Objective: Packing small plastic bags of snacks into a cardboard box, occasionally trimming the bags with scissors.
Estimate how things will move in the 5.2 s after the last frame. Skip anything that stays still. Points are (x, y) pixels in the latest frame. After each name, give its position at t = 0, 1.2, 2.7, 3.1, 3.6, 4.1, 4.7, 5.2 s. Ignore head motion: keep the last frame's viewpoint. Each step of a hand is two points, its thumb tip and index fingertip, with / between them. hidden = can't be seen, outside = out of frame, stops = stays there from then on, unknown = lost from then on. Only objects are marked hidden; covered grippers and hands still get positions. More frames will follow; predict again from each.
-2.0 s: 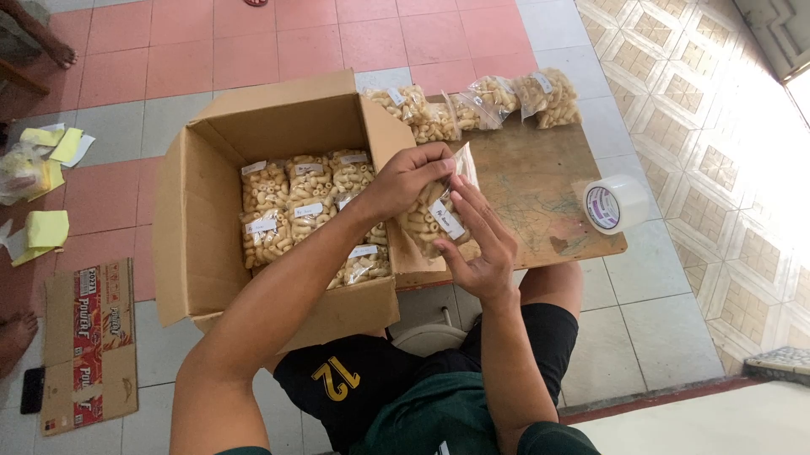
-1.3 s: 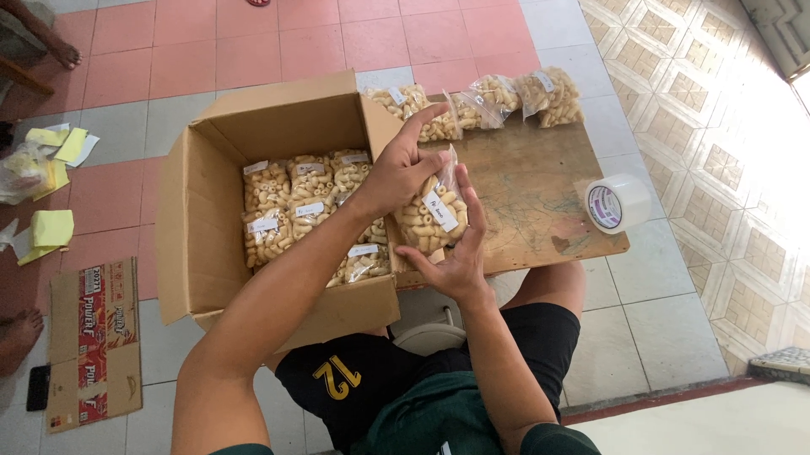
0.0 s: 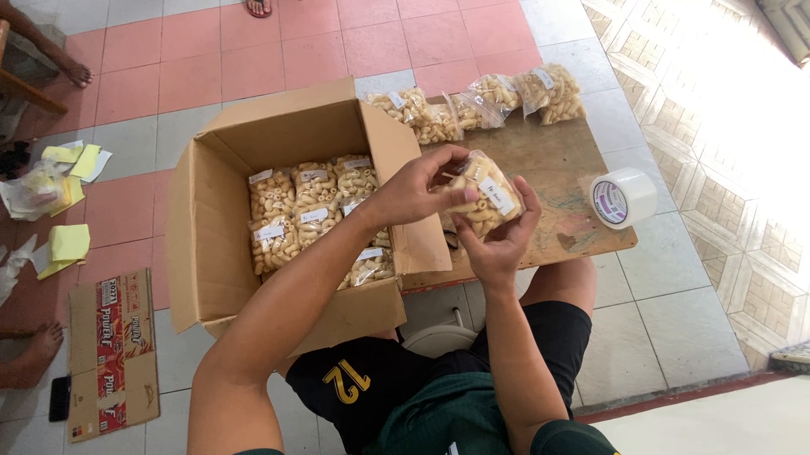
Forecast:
labelled snack bag: (485, 196) (466, 165) (263, 300) (268, 299) (274, 297) (271, 297) (266, 300) (272, 273)
left hand: (472, 199)/(478, 162) (454, 184)/(457, 127) (256, 248)/(243, 216) (261, 263)/(250, 226) (248, 247)/(238, 225) (258, 248)/(242, 227) (252, 246)/(254, 236) (250, 246)/(255, 233)
right hand: (457, 220)/(526, 182) (469, 191)/(500, 154) (262, 287)/(269, 296) (279, 279)/(284, 283) (338, 281)/(337, 278) (349, 285)/(347, 276) (291, 282)/(289, 263) (305, 189)/(307, 178)

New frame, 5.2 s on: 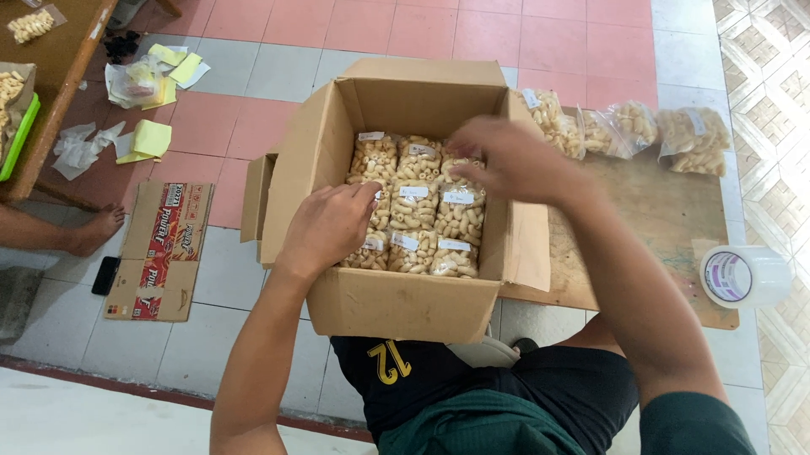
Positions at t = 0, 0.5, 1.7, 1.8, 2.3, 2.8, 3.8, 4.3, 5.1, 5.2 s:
labelled snack bag: (542, 110) (542, 110) (542, 110) (542, 110) (542, 110) (517, 108) (570, 206) (761, 219) (575, 181) (569, 183)
labelled snack bag: (632, 125) (632, 125) (637, 125) (633, 126) (633, 173) (643, 170) stops
labelled snack bag: (690, 130) (690, 130) (719, 135) (718, 139) (697, 194) (694, 204) (694, 204) (694, 204) (669, 209) (679, 213)
labelled snack bag: (699, 159) hidden (719, 158) (716, 164) (711, 200) (700, 197) stops
open cardboard box: (408, 202) (408, 202) (390, 190) (388, 186) (384, 187) (378, 183) (360, 180) stops
left hand: (369, 206)/(375, 193) (444, 191)/(453, 164) (521, 203)/(521, 204) (520, 202)/(520, 206) (519, 206)/(512, 206) (504, 211)/(496, 215) (508, 216)/(492, 208) (551, 219)/(547, 203) (584, 177)/(584, 164) (575, 173)/(573, 162)
right hand: (454, 169)/(454, 158) (698, 171)/(703, 165) (636, 142)/(667, 111) (632, 145)/(662, 125) (619, 214)/(638, 169) (511, 144)/(517, 82) (567, 225)/(575, 186) (753, 226)/(755, 210) (662, 227)/(683, 192) (672, 235)/(692, 196)

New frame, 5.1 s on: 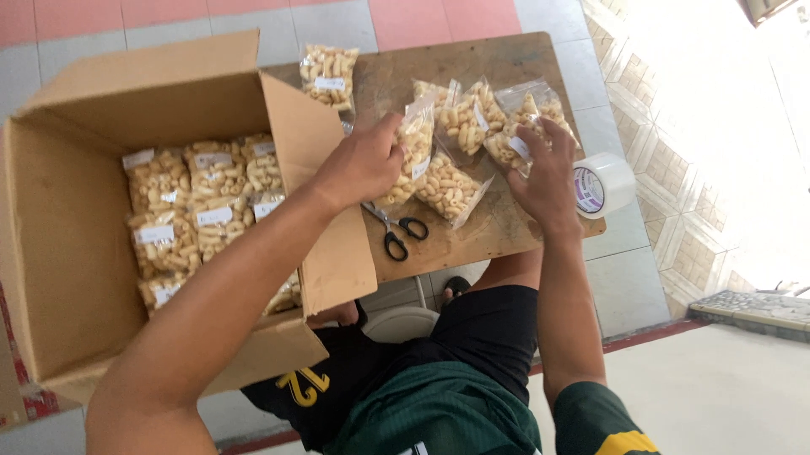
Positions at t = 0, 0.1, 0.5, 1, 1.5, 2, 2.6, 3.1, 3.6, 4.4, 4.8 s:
labelled snack bag: (408, 154) (404, 156) (390, 153) (406, 165) (436, 170) (421, 160) (433, 167) (438, 182) (425, 156) (430, 171) (430, 175)
labelled snack bag: (519, 143) (526, 147) (580, 104) (524, 125) (514, 142) stops
left hand: (408, 153)/(410, 133) (399, 149)/(400, 132) (386, 155)/(385, 138) (404, 164)/(415, 156) (428, 160)/(438, 139) (417, 134)/(436, 129) (413, 150)/(427, 142) (417, 173)/(429, 161) (413, 147)/(416, 136) (417, 132)/(440, 151) (412, 137)/(438, 142)
right hand: (513, 168)/(520, 128) (520, 177)/(525, 134) (560, 126)/(608, 89) (506, 133)/(567, 89) (461, 153)/(474, 151) (440, 158)/(453, 150) (427, 184)/(439, 161) (445, 182)/(445, 189) (411, 172)/(435, 149) (471, 123)/(459, 127) (492, 113)/(473, 116)

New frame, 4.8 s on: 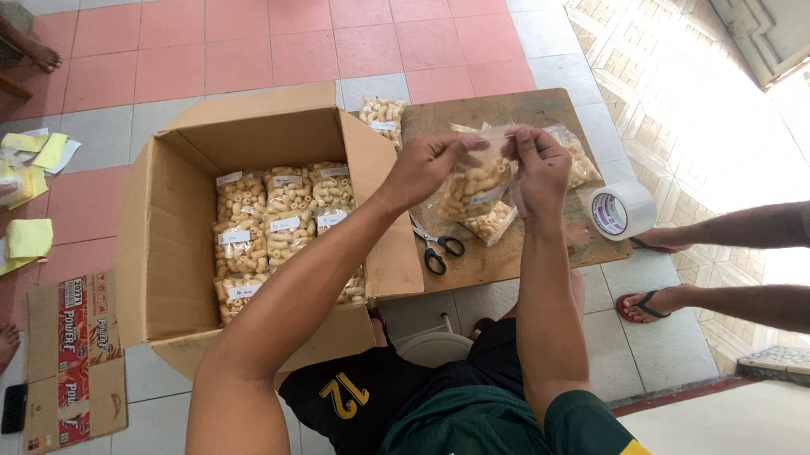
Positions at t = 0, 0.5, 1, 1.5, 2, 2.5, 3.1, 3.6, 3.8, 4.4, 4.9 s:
labelled snack bag: (473, 179) (466, 168) (465, 162) (467, 165) (454, 168) (429, 180) (452, 168) (488, 131) (479, 132) (474, 121) (325, 128)
left hand: (464, 139)/(482, 147) (458, 127)/(471, 149) (452, 119)/(465, 144) (472, 148)/(472, 151) (455, 132)/(470, 151) (421, 136)/(419, 118) (435, 116)/(428, 92) (486, 172)/(472, 115) (485, 167)/(468, 116) (470, 152)/(441, 127) (335, 144)/(314, 102)
right hand: (525, 129)/(509, 133) (487, 145)/(494, 136) (497, 138)/(500, 139) (503, 121)/(505, 116) (437, 190)/(443, 149) (417, 223)/(447, 150) (450, 198)/(496, 127) (503, 155)/(540, 108) (499, 147)/(523, 109) (470, 147)/(499, 110) (319, 129)/(303, 84)

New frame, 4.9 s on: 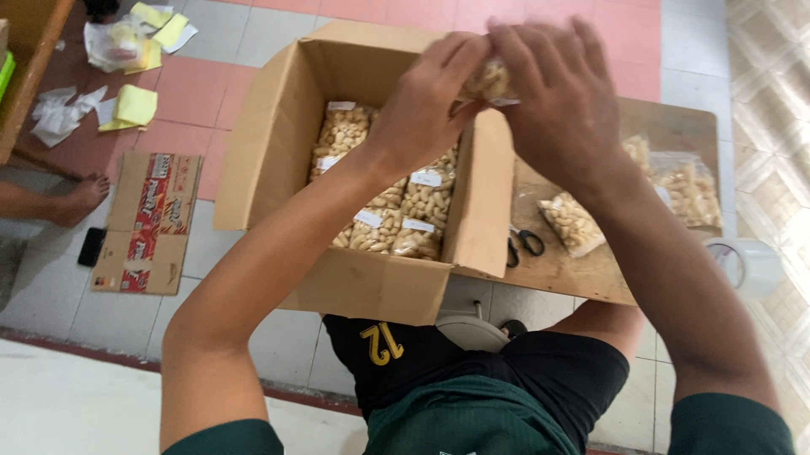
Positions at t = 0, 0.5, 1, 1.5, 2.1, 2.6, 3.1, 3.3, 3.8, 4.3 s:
labelled snack bag: (491, 81) (321, 146) (312, 218) (312, 229) (317, 225) (326, 218) stops
labelled snack bag: (571, 222) (571, 222) (571, 222) (571, 222) (571, 222) (571, 222) (571, 222) (571, 222) (610, 210) (610, 218)
left hand: (492, 101)/(500, 49) (315, 149)/(295, 106) (275, 153)/(269, 129) (288, 163)/(278, 137) (294, 169)/(284, 140) (307, 167)/(299, 145) (532, 179)/(547, 142) (583, 203)/(603, 179) (602, 250)/(596, 208) (627, 200)/(624, 202)
right hand: (484, 80)/(498, 25) (344, 174)/(335, 138) (307, 235)/(283, 203) (313, 233)/(309, 220) (312, 246)/(306, 208) (429, 153)/(422, 76) (623, 203)/(635, 155) (635, 246)/(634, 196) (626, 221)/(629, 221) (663, 215)/(676, 216)

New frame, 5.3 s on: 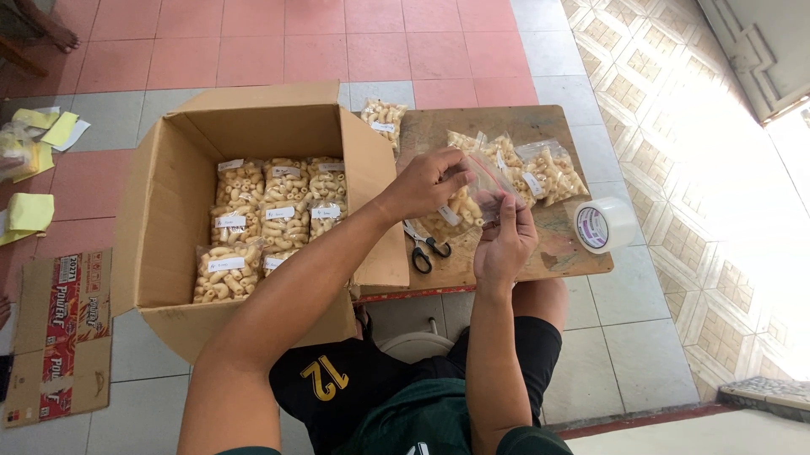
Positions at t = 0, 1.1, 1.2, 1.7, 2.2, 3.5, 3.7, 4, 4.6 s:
labelled snack bag: (468, 198) (457, 208) (456, 207) (429, 204) (448, 202) (487, 176) (501, 174) (495, 161) (336, 109)
left hand: (472, 173)/(468, 180) (464, 181)/(466, 161) (460, 181)/(464, 160) (439, 152)/(443, 146) (456, 166)/(444, 158) (474, 187)/(472, 147) (476, 186)/(475, 145) (468, 182)/(470, 134) (314, 152)/(277, 98)
right hand: (513, 203)/(507, 197) (436, 215)/(465, 184) (430, 214)/(460, 184) (396, 227)/(447, 181) (423, 222)/(473, 193) (482, 195)/(518, 171) (485, 196)/(537, 172) (488, 183)/(521, 162) (301, 147)/(307, 65)

